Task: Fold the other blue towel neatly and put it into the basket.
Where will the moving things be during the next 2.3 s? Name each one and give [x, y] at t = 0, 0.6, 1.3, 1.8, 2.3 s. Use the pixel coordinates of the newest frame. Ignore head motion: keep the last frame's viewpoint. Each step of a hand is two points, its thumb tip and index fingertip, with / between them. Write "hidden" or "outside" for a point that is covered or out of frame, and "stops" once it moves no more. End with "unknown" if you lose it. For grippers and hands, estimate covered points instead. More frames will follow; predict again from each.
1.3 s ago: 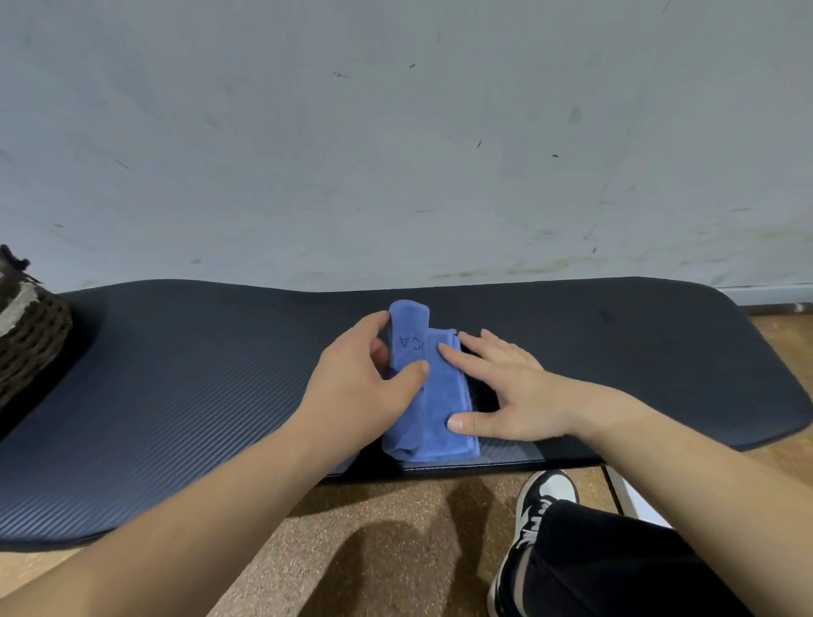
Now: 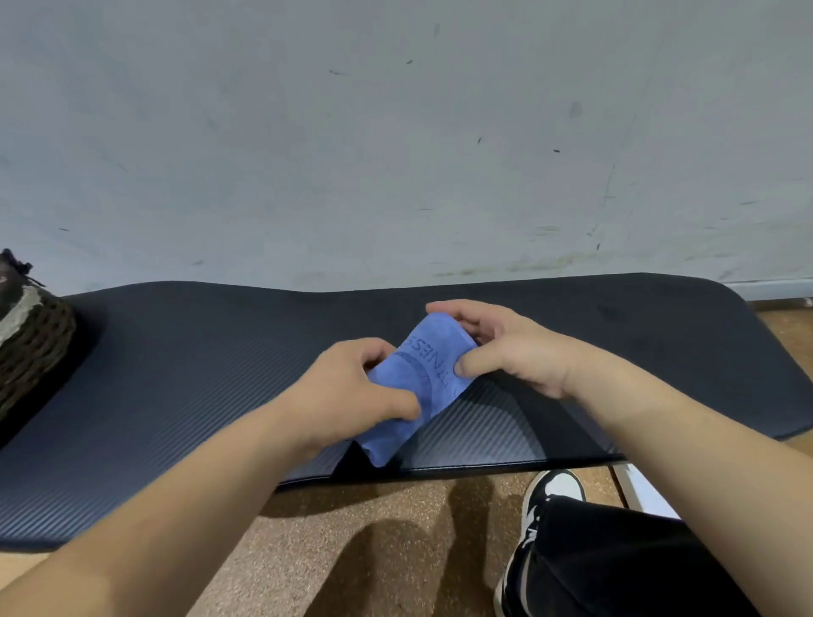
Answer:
blue towel with lettering: [417, 384] [149, 388] outside outside outside
left hand: [412, 408]/[407, 385] [93, 429]/[99, 393] outside outside outside
right hand: [462, 373]/[428, 318] [210, 377]/[222, 377] outside outside outside

